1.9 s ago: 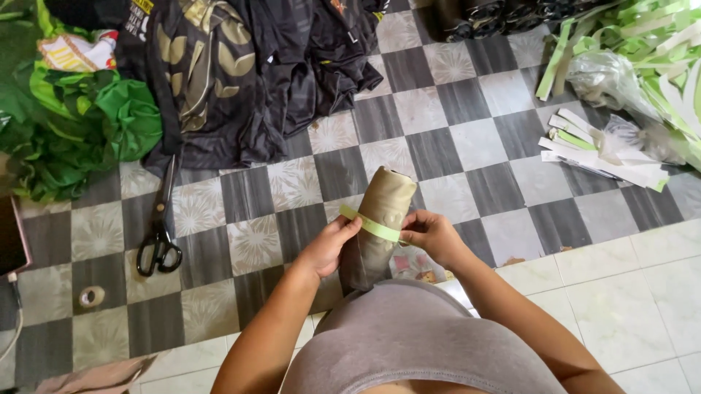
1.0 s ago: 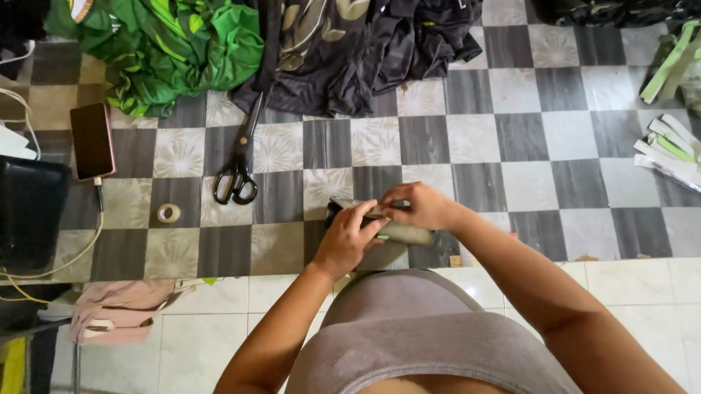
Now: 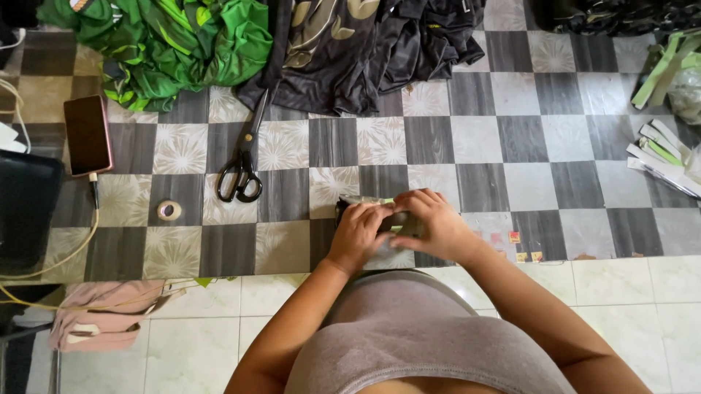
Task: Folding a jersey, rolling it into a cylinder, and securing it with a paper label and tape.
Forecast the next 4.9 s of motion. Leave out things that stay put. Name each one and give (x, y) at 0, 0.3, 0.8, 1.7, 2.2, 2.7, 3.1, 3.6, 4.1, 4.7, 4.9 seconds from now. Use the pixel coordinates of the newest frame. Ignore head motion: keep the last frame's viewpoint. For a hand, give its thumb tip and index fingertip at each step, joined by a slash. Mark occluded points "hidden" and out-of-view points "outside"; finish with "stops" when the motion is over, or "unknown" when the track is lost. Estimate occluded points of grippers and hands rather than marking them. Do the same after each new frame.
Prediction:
rolled olive and black jersey: (386, 219) (388, 221) (389, 220) (397, 219) (400, 216) (400, 216) (395, 216) (392, 215) (393, 218) stops
light green paper label strip: (392, 223) (395, 224) (397, 222) (394, 210) (394, 208) (394, 208) (395, 210) (397, 216) (396, 219) (396, 221) (393, 225)
left hand: (396, 235)/(391, 214) (398, 233)/(386, 219) (402, 232)/(389, 200) (393, 238)/(389, 223) (380, 242)/(394, 217) (386, 238)/(393, 216) (385, 237)/(388, 222) (387, 235)/(390, 218) (387, 235)/(390, 218) (389, 237)/(391, 217) (384, 239)/(391, 221)
right hand: (392, 238)/(398, 215) (394, 214)/(395, 212) (398, 211)/(396, 210) (404, 234)/(402, 218) (407, 251)/(397, 248) (408, 245)/(412, 246) (404, 226)/(404, 224) (401, 214)/(399, 213) (400, 214)/(399, 209) (398, 213)/(403, 210) (394, 215)/(400, 213)

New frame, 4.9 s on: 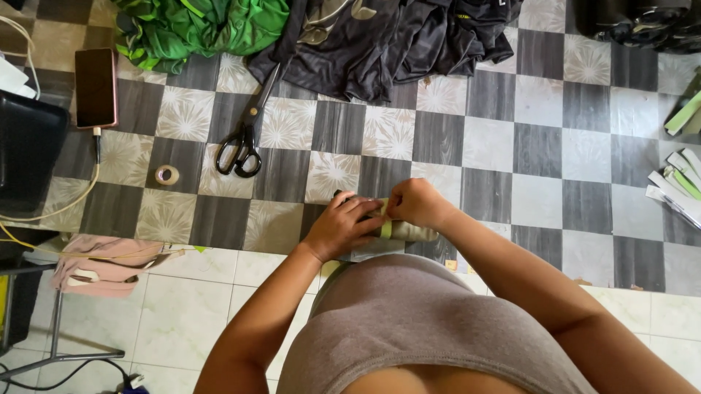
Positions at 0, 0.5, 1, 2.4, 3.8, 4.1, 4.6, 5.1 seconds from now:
rolled olive and black jersey: (387, 223) (374, 230) (304, 233) outside (194, 222) (187, 224) (186, 224) (205, 224)
light green paper label strip: (386, 224) (372, 229) (302, 234) outside (210, 223) (206, 225) stops
left hand: (374, 237)/(383, 220) (364, 239)/(368, 227) (302, 253)/(297, 238) outside (201, 245)/(190, 239) (194, 245)/(187, 241) (196, 246)/(177, 241) (211, 249)/(194, 227)
right hand: (388, 214)/(395, 212) (376, 217)/(378, 217) (287, 195)/(283, 189) (116, 243)/(131, 242) (227, 227)/(239, 235) (228, 226)/(239, 234) (214, 228)/(235, 241) (257, 263)/(268, 271)

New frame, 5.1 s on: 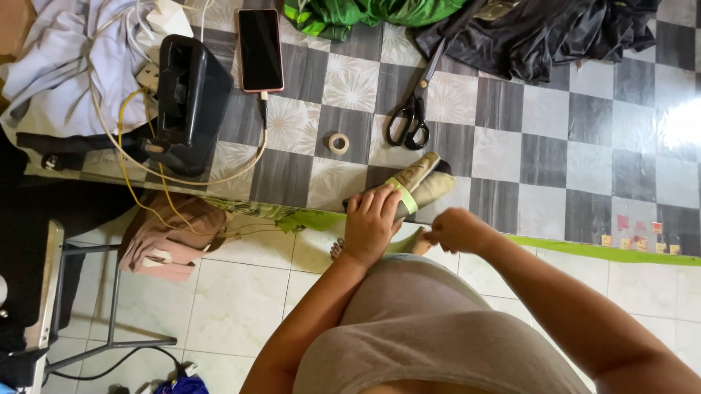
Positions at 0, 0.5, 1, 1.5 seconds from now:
rolled olive and black jersey: (404, 189) (378, 184) (426, 184) (626, 157)
light green paper label strip: (404, 195) (374, 192) (427, 182) (624, 155)
left hand: (403, 215)/(399, 191) (379, 211)/(358, 181) (420, 179)/(416, 160) (606, 118)/(594, 107)
right hand: (427, 233)/(435, 242) (388, 251)/(385, 241) (440, 221)/(430, 177) (654, 196)/(641, 165)

